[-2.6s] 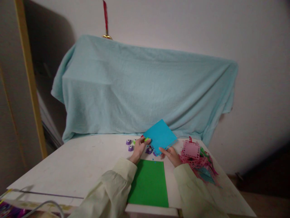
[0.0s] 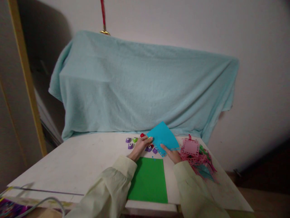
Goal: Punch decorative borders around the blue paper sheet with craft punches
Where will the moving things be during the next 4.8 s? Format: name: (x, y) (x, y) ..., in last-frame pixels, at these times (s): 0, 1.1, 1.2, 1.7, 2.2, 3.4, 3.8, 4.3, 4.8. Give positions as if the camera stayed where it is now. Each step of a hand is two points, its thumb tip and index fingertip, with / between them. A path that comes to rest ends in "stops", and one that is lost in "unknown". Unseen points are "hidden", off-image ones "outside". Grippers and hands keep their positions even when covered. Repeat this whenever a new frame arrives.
blue paper sheet: (163, 137) (164, 137) (165, 136) (166, 135) (166, 136) (166, 136) (166, 136) (164, 134) (161, 131)
left hand: (152, 139)/(152, 140) (153, 139)/(153, 138) (152, 138)/(153, 137) (147, 136)/(148, 135) (145, 134)/(146, 136) (150, 139)/(151, 141) (156, 142)/(155, 144) (155, 141)/(153, 146) (153, 139)/(152, 144)
right hand: (162, 145)/(164, 138) (162, 144)/(164, 137) (163, 144)/(165, 137) (164, 143)/(170, 135) (164, 144)/(170, 135) (164, 144)/(169, 136) (164, 144)/(166, 136) (160, 148)/(159, 147) (160, 147)/(159, 149)

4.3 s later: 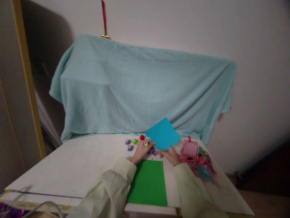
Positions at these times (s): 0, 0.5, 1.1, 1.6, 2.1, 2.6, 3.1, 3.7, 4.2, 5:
blue paper sheet: (163, 136) (160, 132) (159, 131) (164, 135) (163, 135) (162, 135) (162, 135) (159, 132) stops
green craft punch: (147, 144) (145, 143) (145, 143) (148, 145) (146, 143) (140, 140) (147, 144) stops
left hand: (154, 143)/(153, 148) (153, 141)/(152, 146) (152, 140)/(151, 145) (156, 145)/(155, 148) (155, 143)/(154, 146) (148, 137)/(148, 139) (155, 144)/(153, 148) (153, 141)/(151, 146) stops
right hand: (159, 150)/(159, 149) (160, 148)/(159, 151) (164, 144)/(164, 148) (159, 149)/(159, 146) (159, 149)/(159, 146) (159, 150)/(158, 147) (159, 149)/(158, 147) (159, 149)/(159, 152) (164, 144)/(164, 149) (173, 140)/(172, 141)

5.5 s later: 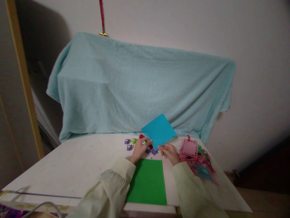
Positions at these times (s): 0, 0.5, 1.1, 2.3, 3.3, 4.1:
blue paper sheet: (159, 131) (165, 137) (161, 135) (164, 134) stops
left hand: (152, 140)/(150, 145) (156, 146)/(155, 150) (151, 139)/(149, 144) (153, 140)/(153, 145) (147, 138)/(147, 138) (145, 145)/(147, 140)
right hand: (160, 146)/(161, 151) (157, 150)/(159, 151) (158, 151)/(161, 152) (164, 143)/(164, 143) (165, 142)/(165, 140) (165, 142)/(166, 138)

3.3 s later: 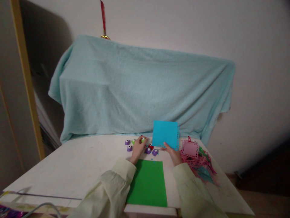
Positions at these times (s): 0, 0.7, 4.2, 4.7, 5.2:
blue paper sheet: (165, 135) (166, 134) (176, 134) stops
green craft punch: (143, 139) (147, 143) (156, 142) stops
left hand: (147, 139)/(147, 139) (145, 146)/(148, 141) (151, 146)/(156, 146) (153, 137)/(157, 134) (155, 138)/(158, 136)
right hand: (165, 143)/(166, 141) (165, 143)/(166, 139) (171, 142)/(172, 142) (174, 143)/(173, 144) (175, 142)/(174, 142)

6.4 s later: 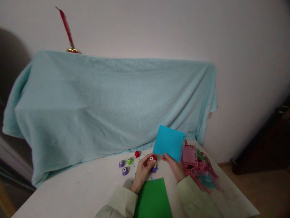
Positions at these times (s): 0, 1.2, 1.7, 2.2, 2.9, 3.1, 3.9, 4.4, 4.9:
blue paper sheet: (169, 143) hidden hidden (165, 149) (163, 148) stops
left hand: (156, 161)/(156, 155) (160, 167)/(159, 161) (160, 167)/(158, 162) (157, 163)/(157, 160) (152, 158)/(155, 159) (153, 159)/(155, 159) (155, 160)/(156, 161) stops

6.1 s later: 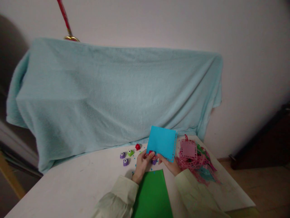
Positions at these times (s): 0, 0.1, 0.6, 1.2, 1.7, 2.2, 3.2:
left hand: (154, 153)/(154, 155) (155, 153)/(154, 155) (157, 155)/(157, 152) (159, 159)/(158, 153) (160, 159)/(157, 150) (160, 160)/(158, 153) (155, 155)/(155, 156)

